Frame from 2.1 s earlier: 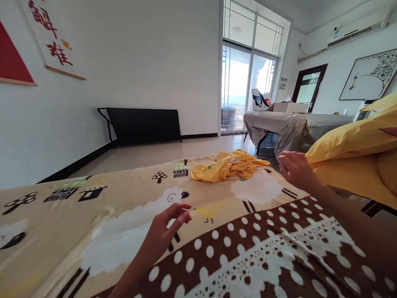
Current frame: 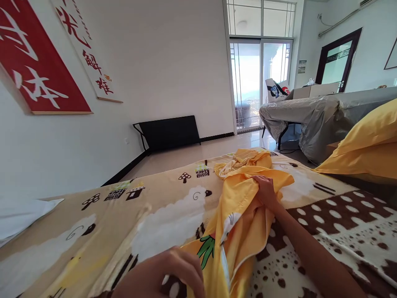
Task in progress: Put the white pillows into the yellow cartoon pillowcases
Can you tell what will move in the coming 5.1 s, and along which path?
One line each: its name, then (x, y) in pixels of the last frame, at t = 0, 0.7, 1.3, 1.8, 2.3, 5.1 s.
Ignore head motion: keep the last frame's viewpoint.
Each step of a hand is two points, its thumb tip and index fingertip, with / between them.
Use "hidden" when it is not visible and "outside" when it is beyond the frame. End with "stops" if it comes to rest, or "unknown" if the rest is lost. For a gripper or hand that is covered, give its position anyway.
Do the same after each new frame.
yellow cartoon pillowcase: (239, 223) (225, 226) (212, 236) (215, 238) (215, 242) (210, 236)
left hand: outside (174, 214)/(167, 225) (192, 225)/(197, 212) (203, 235)/(205, 222) (201, 267)/(200, 268) (176, 224)/(176, 219)
right hand: (255, 185)/(250, 179) (282, 171)/(280, 162) (272, 252)/(266, 247) (236, 207)/(230, 207) (256, 178)/(255, 182) (252, 183)/(254, 182)

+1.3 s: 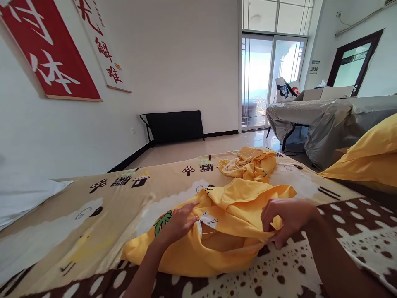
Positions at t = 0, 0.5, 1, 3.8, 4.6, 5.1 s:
yellow cartoon pillowcase: (217, 228) (217, 230) (221, 232) (211, 228) (212, 205) (209, 203)
left hand: (196, 216)/(200, 204) (204, 227)/(207, 215) (205, 256)/(203, 256) (179, 214)/(179, 210) (179, 219)/(180, 210) (139, 194)/(142, 195)
right hand: (276, 248)/(270, 243) (239, 203)/(233, 203) (262, 176)/(261, 180) (255, 181)/(257, 180) unknown

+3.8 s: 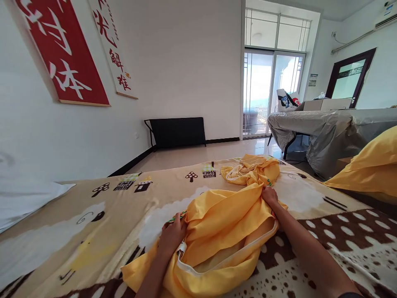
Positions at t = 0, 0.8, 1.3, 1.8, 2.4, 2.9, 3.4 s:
yellow cartoon pillowcase: (217, 236) (218, 213) (218, 208) hidden hidden (228, 268) (225, 228)
left hand: (184, 220)/(183, 216) (184, 226)/(184, 217) (148, 197)/(150, 199) unknown

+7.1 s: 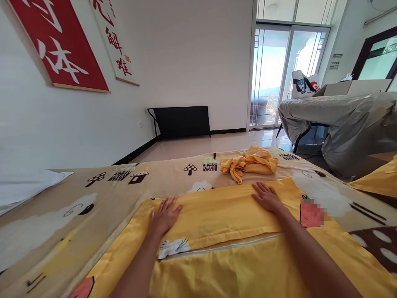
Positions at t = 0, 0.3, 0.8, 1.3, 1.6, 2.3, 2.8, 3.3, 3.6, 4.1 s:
left hand: (179, 206)/(175, 198) (147, 214)/(145, 204) (220, 209)/(221, 197) (137, 236)/(140, 223) (204, 216)/(205, 205) (131, 253)/(135, 240) outside outside (230, 223)/(229, 206) (236, 236)/(232, 212)
right hand: (254, 194)/(254, 185) (280, 191)/(281, 182) (223, 208)/(220, 197) (293, 206)/(293, 199) (232, 212)/(233, 202) (327, 219)/(321, 211) outside/(298, 268) (347, 287)/(330, 257) (233, 269)/(233, 265) (236, 282)/(231, 274)

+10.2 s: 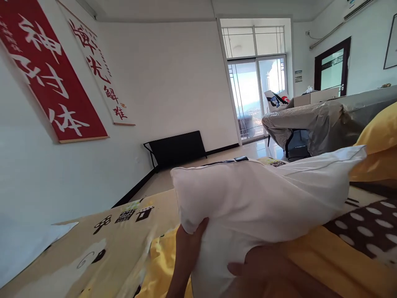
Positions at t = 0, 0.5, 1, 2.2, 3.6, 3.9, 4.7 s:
white pillow with navy band: (261, 207) (284, 225) (291, 222) (289, 210) (283, 233) (283, 229) (289, 228)
left hand: (206, 218)/(200, 215) (210, 253)/(216, 263) (193, 222)/(195, 224) (201, 230)/(200, 241) outside/(205, 220) (205, 254)/(190, 211) (206, 235)/(206, 233)

